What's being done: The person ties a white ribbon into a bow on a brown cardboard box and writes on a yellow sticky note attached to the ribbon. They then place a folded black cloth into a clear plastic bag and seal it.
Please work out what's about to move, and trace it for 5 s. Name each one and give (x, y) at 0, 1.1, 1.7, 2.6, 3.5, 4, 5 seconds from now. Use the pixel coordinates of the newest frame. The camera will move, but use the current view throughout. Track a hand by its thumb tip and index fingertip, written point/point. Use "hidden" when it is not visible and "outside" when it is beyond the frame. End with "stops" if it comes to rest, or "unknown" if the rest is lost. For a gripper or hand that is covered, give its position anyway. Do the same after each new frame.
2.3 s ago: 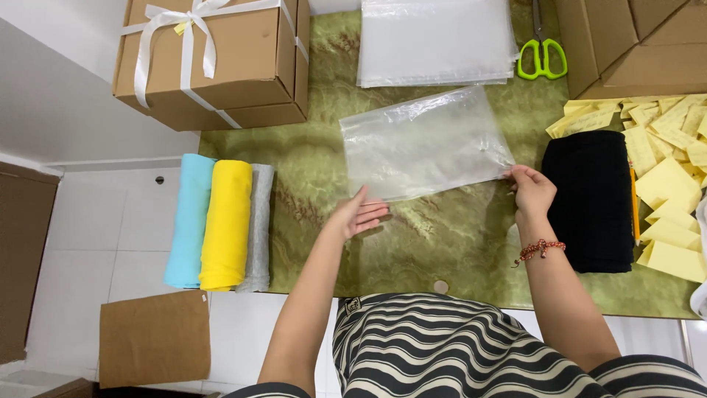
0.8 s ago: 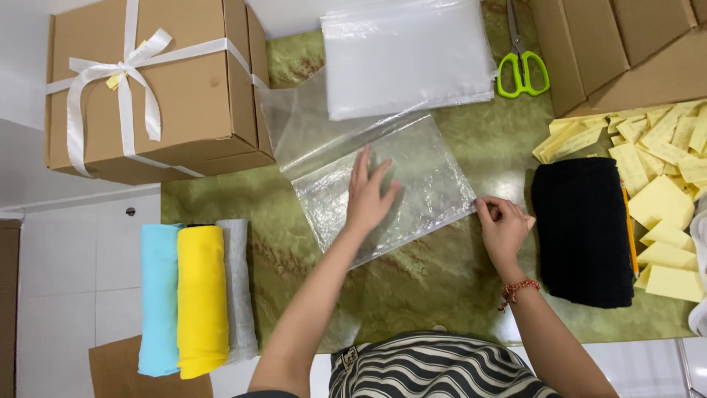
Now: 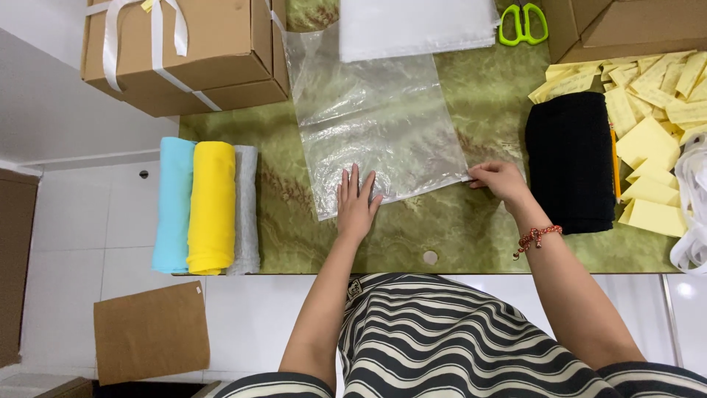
clear plastic zip bag: (376, 124) (369, 129) (384, 117) (392, 120) (393, 115) (404, 109) (395, 103)
left hand: (381, 195)/(374, 172) (440, 183)/(437, 181) (336, 210)/(332, 204) (372, 210)/(363, 197) (362, 199)/(371, 192) (371, 180)/(377, 151) (368, 194)/(381, 161)
right hand: (470, 172)/(468, 170) (444, 178)/(445, 185) (483, 160)/(490, 168) (487, 167)/(492, 175) (507, 159)/(503, 182) (386, 146)/(399, 123) (391, 169)/(393, 120)

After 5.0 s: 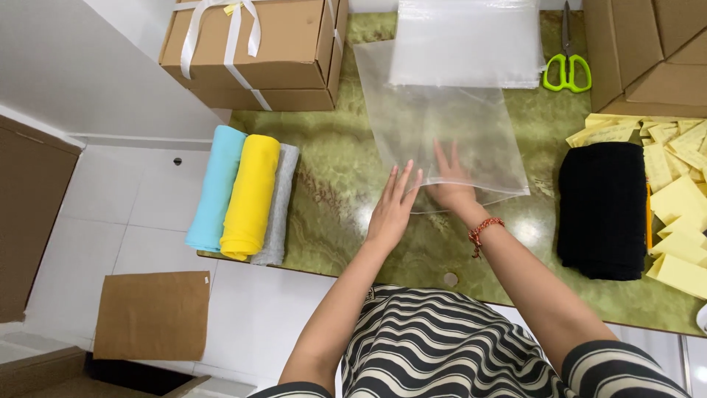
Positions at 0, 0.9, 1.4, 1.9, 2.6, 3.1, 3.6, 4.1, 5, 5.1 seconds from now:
clear plastic zip bag: (442, 122) (449, 136) (437, 139) (437, 139) (437, 139) (440, 140) (438, 138) (454, 131) stops
rolled black cloth: (602, 210) (600, 202) (571, 203) (511, 207) (506, 212) (560, 238) (544, 236) (502, 226) (500, 195) (494, 188)
left hand: (400, 204)/(420, 173) (424, 226)/(438, 209) (540, 233)/(542, 205) (532, 178)/(476, 162) (516, 193)/(476, 174) (424, 213)/(436, 203) (418, 202)/(437, 187) (435, 200)/(474, 173) (424, 213)/(444, 189) (433, 209)/(449, 184)
right hand: (424, 185)/(434, 139) (584, 209)/(648, 197) (554, 213)/(610, 204) (506, 221)/(528, 190) (495, 214)/(517, 191) (546, 225)/(594, 222) (528, 242)/(578, 211) (492, 250)/(516, 200) (504, 177)/(543, 171) (497, 176)/(536, 160)

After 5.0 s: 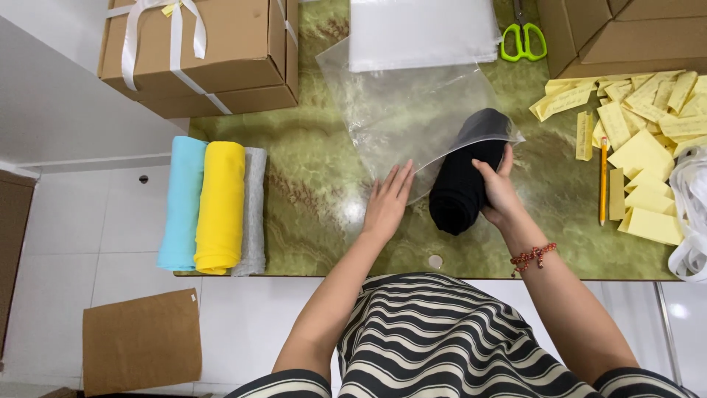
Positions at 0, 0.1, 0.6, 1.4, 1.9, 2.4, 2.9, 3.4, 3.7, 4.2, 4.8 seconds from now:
clear plastic zip bag: (414, 116) (416, 113) (416, 105) (402, 101) (400, 117) (466, 134) (466, 139) (450, 139) (436, 135) (435, 139) (445, 162)
rolled black cloth: (470, 171) (463, 165) (457, 145) (421, 125) (418, 136) (474, 165) (485, 170) (452, 150) (428, 117) (440, 130) (440, 130)
left hand: (399, 199)/(415, 172) (407, 194)/(419, 167) (407, 185)/(411, 150) (418, 197)/(431, 178) (373, 210)/(361, 171) (408, 207)/(401, 209) (409, 210)/(403, 213) (403, 222)/(382, 200) (391, 225)/(371, 201) (392, 193)/(377, 189) (402, 219)/(392, 210)
right hand: (471, 153)/(508, 142) (465, 153)/(500, 132) (447, 136)/(491, 140) (429, 132)/(414, 148) (451, 151)/(466, 143) (495, 204)/(528, 184) (454, 209)/(457, 171) (445, 192)/(428, 155) (431, 166)/(408, 125) (469, 167)/(473, 131) (469, 210)/(488, 162)

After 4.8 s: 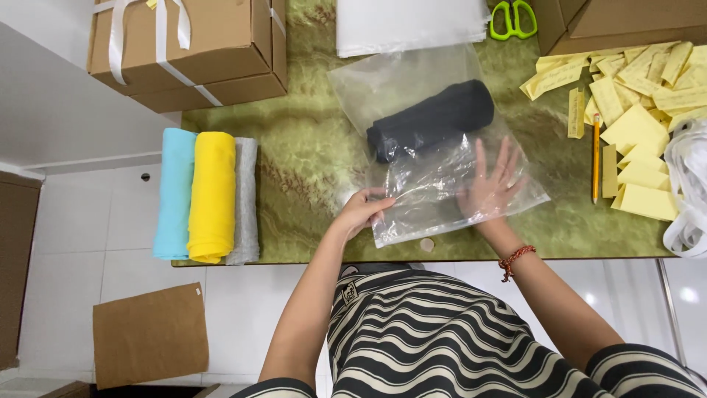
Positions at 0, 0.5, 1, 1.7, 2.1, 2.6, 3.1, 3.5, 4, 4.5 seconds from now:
clear plastic zip bag: (436, 142) (431, 146) (415, 132) (427, 138) (421, 143) (422, 148) (411, 154) (402, 145) stops
rolled black cloth: (431, 121) (420, 119) (394, 73) (394, 71) (394, 71) (394, 71) (394, 71) (392, 76) (400, 83) (400, 83)
left hand: (395, 199)/(385, 192) (394, 192)/(375, 181) (386, 190)/(369, 174) (384, 188)/(373, 181) (362, 181)/(367, 186) (360, 188)/(365, 187) (340, 190)/(319, 172) (380, 135)/(366, 103) (377, 150)/(364, 124) (371, 150)/(361, 128)
right hand: (463, 189)/(479, 139) (415, 167)/(408, 139) (393, 123)/(386, 95) (418, 146)/(435, 113) (461, 193)/(490, 161) (498, 219)/(493, 215) (475, 148)/(471, 125) (395, 127)/(394, 95) (423, 130)/(428, 107) (404, 138)/(404, 117)

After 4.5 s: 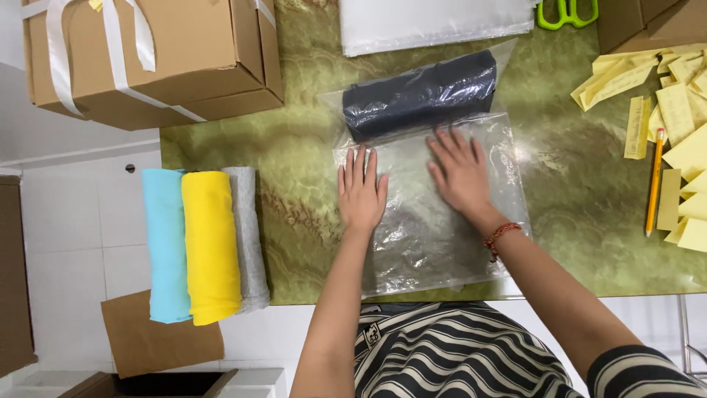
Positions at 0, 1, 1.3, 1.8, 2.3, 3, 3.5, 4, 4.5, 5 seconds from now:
clear plastic zip bag: (431, 171) (432, 180) (437, 188) (439, 186) (439, 189) (435, 183) (433, 183) (437, 187) (420, 173) (429, 174)
left hand: (387, 177)/(374, 151) (345, 258)/(342, 237) (357, 274)/(346, 252) (367, 269)/(368, 259) (374, 235)/(377, 237) (390, 221)/(391, 228) (388, 215)/(388, 222) (397, 221)/(393, 229) (311, 208)/(320, 213) (328, 216)/(342, 241)
right hand: (427, 164)/(426, 138) (461, 231)/(465, 216) (393, 293)/(385, 273) (384, 279)/(379, 271) (381, 230)/(386, 231) (394, 226)/(402, 236) (397, 227)/(408, 234) (400, 226)/(406, 228) (480, 242)/(478, 239) (528, 255)/(527, 261)

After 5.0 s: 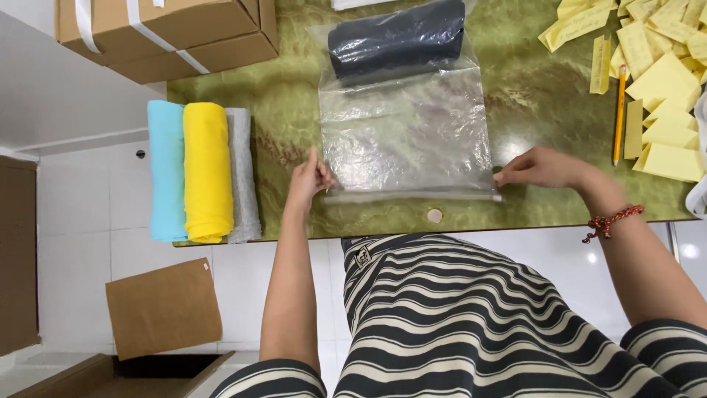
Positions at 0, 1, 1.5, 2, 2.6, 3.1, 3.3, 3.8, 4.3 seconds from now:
clear plastic zip bag: (403, 105) (400, 119) (381, 57) outside (403, 93) (405, 109) (412, 124) (435, 156) (497, 120)
rolled black cloth: (397, 39) (397, 39) (389, 27) (383, 12) (400, 71) (401, 82) (408, 96) (438, 122) (438, 122)
left hand: (313, 150)/(326, 175) (330, 134)/(328, 135) (301, 61)/(306, 65) (289, 11)/(292, 19) (335, 157)/(327, 164) (338, 173)/(328, 175) (343, 185)/(334, 187) (341, 164)/(337, 168) outside
right hand: (496, 179)/(498, 189) (469, 118)/(479, 127) (492, 36)/(490, 47) outside (486, 137)/(492, 134) (491, 144)/(497, 145) (496, 160)/(502, 159) (517, 198)/(524, 194) outside

